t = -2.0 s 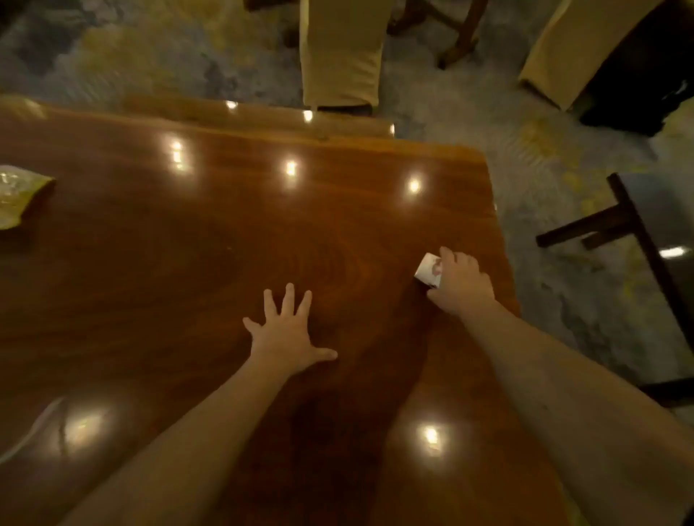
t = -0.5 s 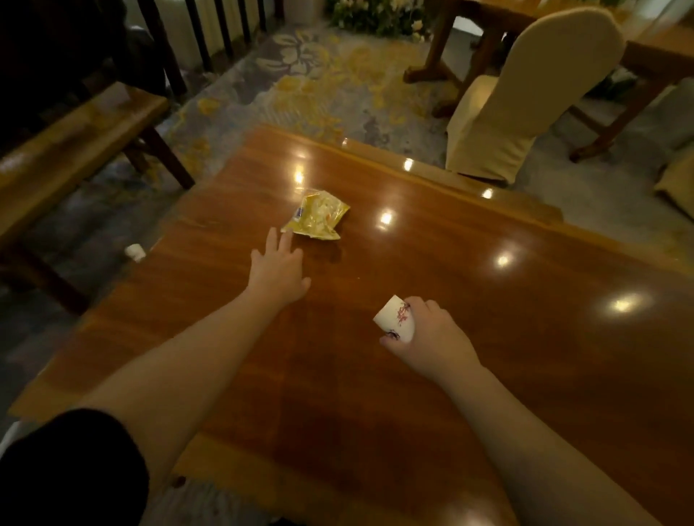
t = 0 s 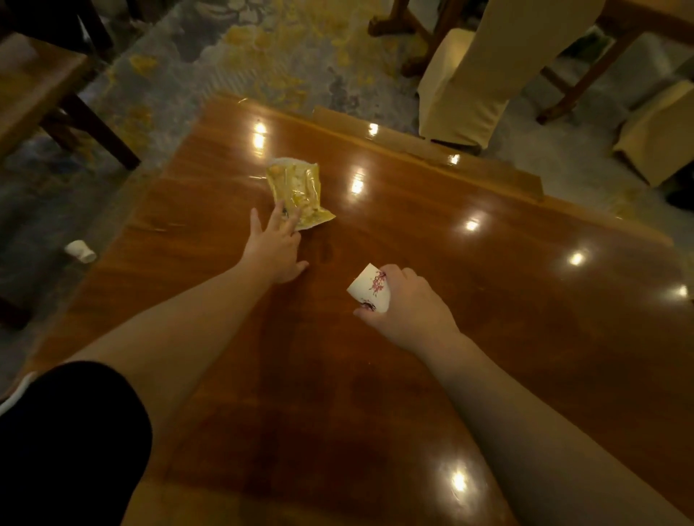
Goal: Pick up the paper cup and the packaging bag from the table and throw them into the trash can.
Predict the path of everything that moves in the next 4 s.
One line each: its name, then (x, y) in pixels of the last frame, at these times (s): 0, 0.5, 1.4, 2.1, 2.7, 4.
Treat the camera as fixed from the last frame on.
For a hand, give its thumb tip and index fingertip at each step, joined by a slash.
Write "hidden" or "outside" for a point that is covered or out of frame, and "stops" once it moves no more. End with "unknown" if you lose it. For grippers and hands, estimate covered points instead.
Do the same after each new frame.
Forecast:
white paper cup with red print: (371, 289) (385, 301) outside outside outside outside
yellow packaging bag: (297, 193) (304, 228) outside outside outside outside
left hand: (309, 262)/(294, 233) (284, 249)/(300, 236) outside outside outside outside
right hand: (355, 307)/(381, 267) (369, 321)/(394, 279) outside outside outside outside

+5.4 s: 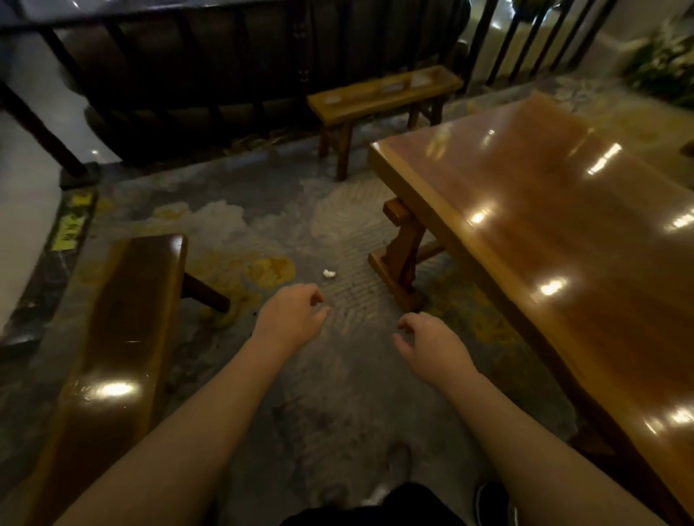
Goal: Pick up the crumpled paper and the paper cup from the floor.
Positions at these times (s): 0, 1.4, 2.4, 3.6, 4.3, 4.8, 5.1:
crumpled white paper: (329, 273) (329, 273) (324, 264) (372, 102) (398, 125) (390, 163) (387, 177)
left hand: (329, 306)/(320, 302) (287, 231)/(284, 230) (301, 267)/(296, 266) (343, 89)/(342, 89) (390, 110)/(390, 110) (386, 154)/(390, 153) (383, 171)/(387, 170)
right hand: (394, 335)/(397, 326) (324, 234)/(327, 238) (322, 263)/(326, 265) (368, 100)/(372, 103) (395, 123)/(398, 127) (387, 162)/(389, 164) (385, 176)/(387, 178)

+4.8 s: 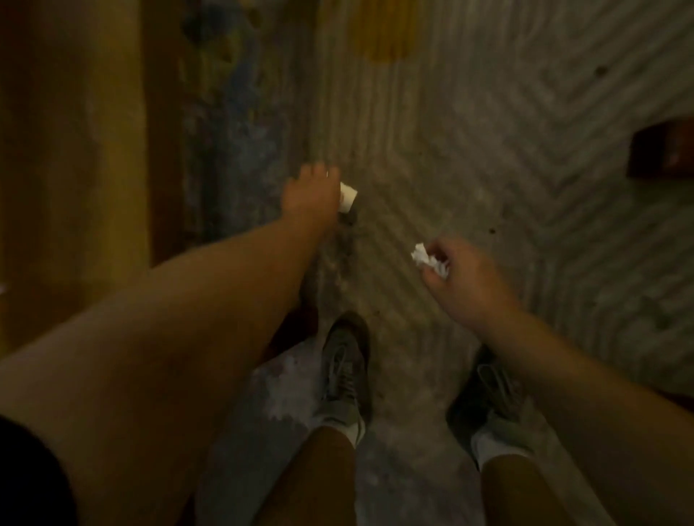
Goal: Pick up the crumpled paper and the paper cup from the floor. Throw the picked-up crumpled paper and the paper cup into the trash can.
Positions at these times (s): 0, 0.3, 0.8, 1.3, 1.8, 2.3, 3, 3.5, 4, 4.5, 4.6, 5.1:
crumpled white paper: (428, 259) (420, 253) (462, 215) hidden hidden hidden hidden hidden hidden hidden hidden hidden
white paper cup with red print: (344, 196) (345, 204) (349, 184) hidden hidden hidden hidden hidden hidden hidden hidden outside
left hand: (332, 201)/(328, 178) (348, 210)/(347, 191) (380, 185)/(344, 164) unknown
right hand: (421, 267)/(426, 259) (416, 257)/(419, 250) (453, 219)/(462, 216) unknown

